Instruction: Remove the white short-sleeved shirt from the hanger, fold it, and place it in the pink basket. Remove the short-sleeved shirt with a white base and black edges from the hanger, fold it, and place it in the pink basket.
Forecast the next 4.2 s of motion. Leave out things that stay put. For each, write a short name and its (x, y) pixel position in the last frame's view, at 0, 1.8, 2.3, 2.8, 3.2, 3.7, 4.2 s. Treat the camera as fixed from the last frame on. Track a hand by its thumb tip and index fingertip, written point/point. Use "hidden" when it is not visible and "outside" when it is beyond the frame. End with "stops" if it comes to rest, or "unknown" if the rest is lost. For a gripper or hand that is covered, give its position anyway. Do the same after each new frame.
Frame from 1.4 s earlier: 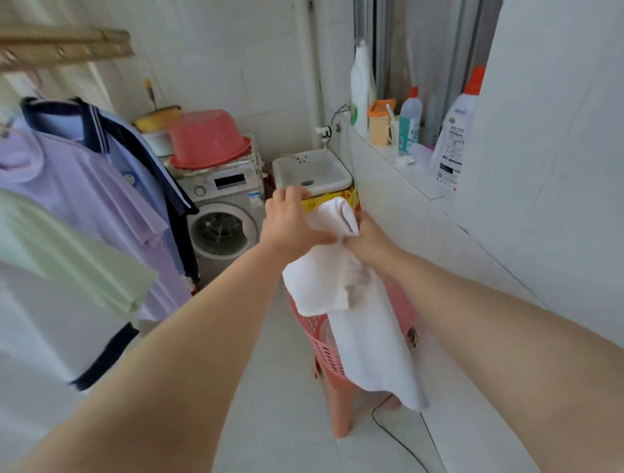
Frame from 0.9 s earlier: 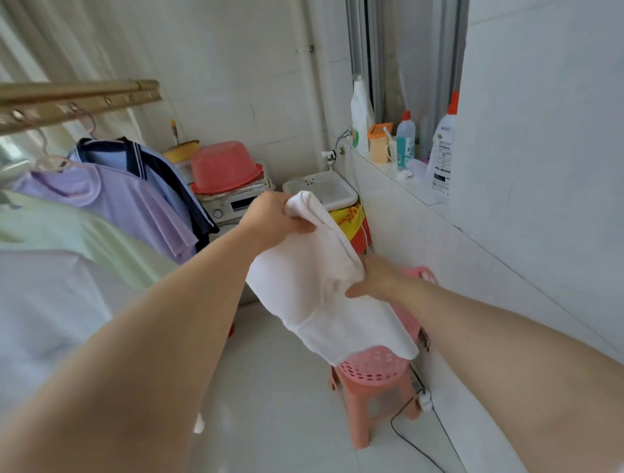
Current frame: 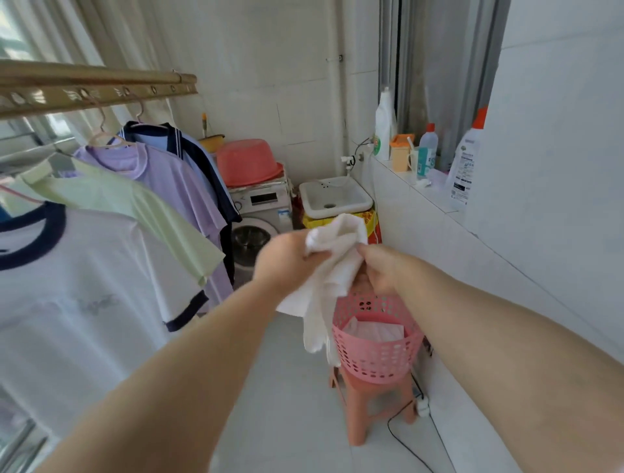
plain white short-sleeved shirt: (324, 273) (366, 263) (381, 289) (374, 292) (367, 298) hidden hidden
left hand: (334, 245)/(323, 249) (340, 264)/(340, 260) unknown
right hand: (353, 249)/(342, 261) (388, 264)/(386, 268) (402, 284)/(402, 290) (384, 281)/(381, 283) (336, 276)/(333, 281) (265, 304)/(262, 302) (177, 305)/(174, 303)

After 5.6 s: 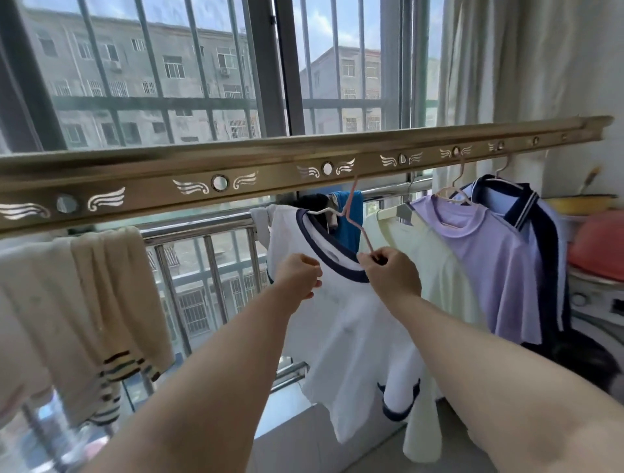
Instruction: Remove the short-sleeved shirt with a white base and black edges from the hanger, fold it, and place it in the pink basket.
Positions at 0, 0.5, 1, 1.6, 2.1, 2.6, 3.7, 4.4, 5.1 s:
white shirt with black edges: (341, 327) (305, 452) outside outside outside outside outside outside outside
thin pink hanger: (346, 218) (259, 322) (178, 385) (115, 391) (132, 360) (13, 366) outside outside hidden
left hand: (316, 269)/(319, 267) (263, 322)/(260, 331) (174, 384)/(183, 386) (105, 392)/(116, 397) (106, 348)/(110, 356) outside outside outside (301, 369)/(306, 393)
right hand: (363, 252)/(366, 266) (302, 333)/(305, 328) (222, 396)/(259, 376) (302, 377)/(295, 372) (232, 402)/(228, 415) (205, 448)/(198, 458) (64, 412)/(59, 416) (190, 389)/(185, 387) (488, 399)/(498, 419)

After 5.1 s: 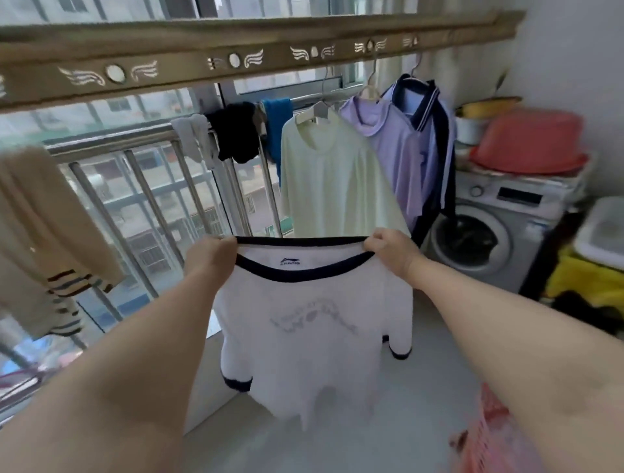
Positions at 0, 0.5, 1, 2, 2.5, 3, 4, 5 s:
white shirt with black edges: (312, 327) (348, 307) (372, 293) (410, 313) (398, 304) (361, 283) (337, 282) (357, 288)
left hand: (225, 242)/(230, 257) (301, 203)/(296, 218) (333, 217)/(324, 215) (433, 192)/(445, 225) (432, 230)/(425, 226) (432, 196)/(422, 195) (374, 221)/(379, 216) (385, 232)/(394, 229)
right hand: (363, 242)/(368, 253) (424, 219)/(442, 241) (488, 224)/(485, 242) (428, 191)/(433, 221) (434, 232)/(427, 226) (400, 257)/(440, 254) (377, 287)/(383, 277) (401, 276)/(412, 246)

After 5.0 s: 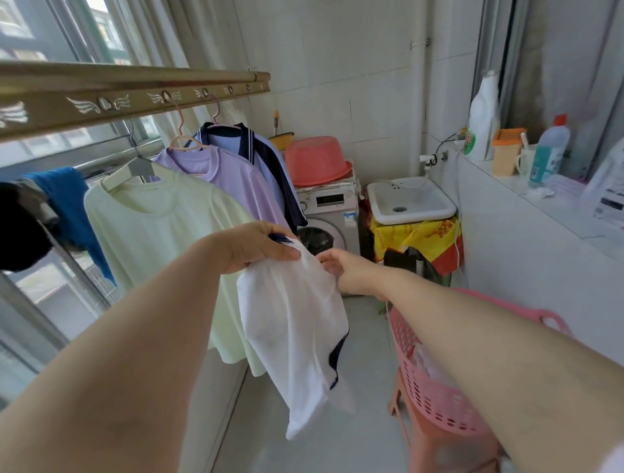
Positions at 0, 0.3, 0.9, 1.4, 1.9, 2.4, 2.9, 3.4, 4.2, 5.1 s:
white shirt with black edges: (294, 327) (294, 348) (306, 306) (295, 304) (360, 264) (437, 207) (481, 303) (513, 466) (480, 391) (466, 400)
left hand: (297, 257)/(302, 250) (299, 261)/(300, 252) (296, 241)/(293, 236) (297, 208)/(291, 203) (306, 214)/(293, 209) (381, 148)/(375, 140) (444, 283)/(442, 273) outside (470, 353)/(447, 329) (454, 416)/(456, 417)
right hand: (324, 291)/(314, 261) (303, 278)/(305, 282) (374, 248)/(366, 248) (327, 299)/(344, 298) (428, 199)/(420, 204) (513, 162)/(504, 162) (579, 298)/(565, 294) outside/(608, 466) (510, 434)/(512, 431) (486, 448)/(465, 381)

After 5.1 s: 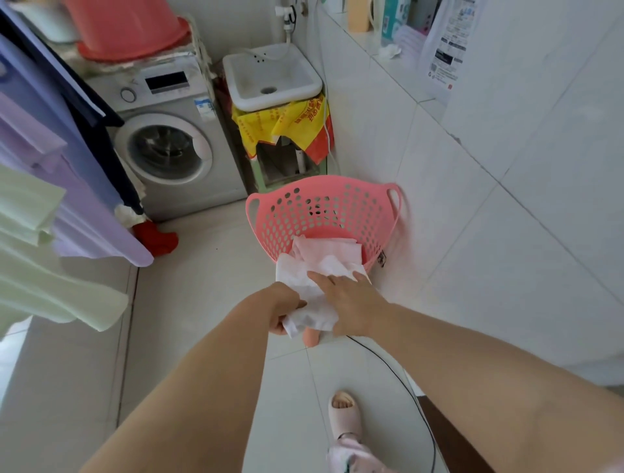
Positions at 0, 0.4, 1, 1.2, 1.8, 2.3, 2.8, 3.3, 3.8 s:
white shirt with black edges: (312, 293) (320, 263) (283, 182) (270, 170) (161, 110) (154, 117) (192, 117) (203, 142) (239, 120)
left hand: (301, 311)/(302, 312) (312, 265)/(302, 257) (261, 121)/(269, 112) (258, 97)/(215, 80) outside (81, 15)/(56, 11) (112, 46)/(133, 73) (89, 70)/(166, 119) (168, 61)/(205, 98)
right hand: (328, 328)/(312, 274) (326, 248)/(323, 251) (276, 141)/(265, 126) (235, 102)/(234, 74) (239, 154)/(239, 145) (212, 94)/(208, 114) (217, 93)/(204, 92) (263, 128)/(243, 122) (268, 96)/(270, 105)

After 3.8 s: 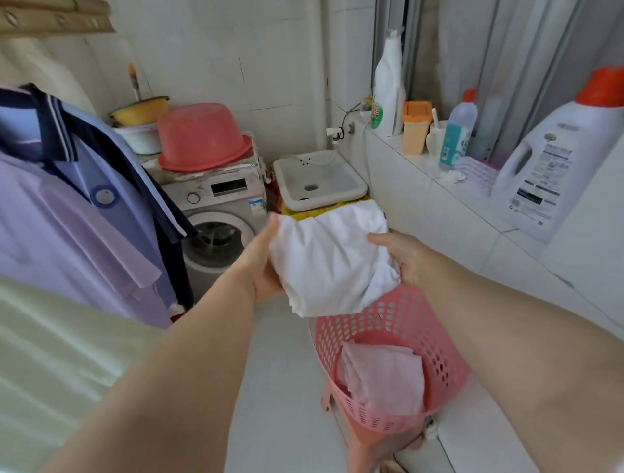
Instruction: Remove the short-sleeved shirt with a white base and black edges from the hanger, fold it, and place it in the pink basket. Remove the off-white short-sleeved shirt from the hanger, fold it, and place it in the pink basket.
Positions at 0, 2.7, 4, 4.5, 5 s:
white shirt with black edges: (333, 259) (390, 338) hidden hidden hidden
off-white short-sleeved shirt: (54, 356) (54, 356) (54, 356) outside outside
left hand: (279, 213)/(302, 238) (347, 313)/(358, 304) (46, 414)/(61, 408) outside outside
right hand: (364, 237)/(361, 241) (393, 321)/(390, 322) (112, 286)/(95, 289) outside outside

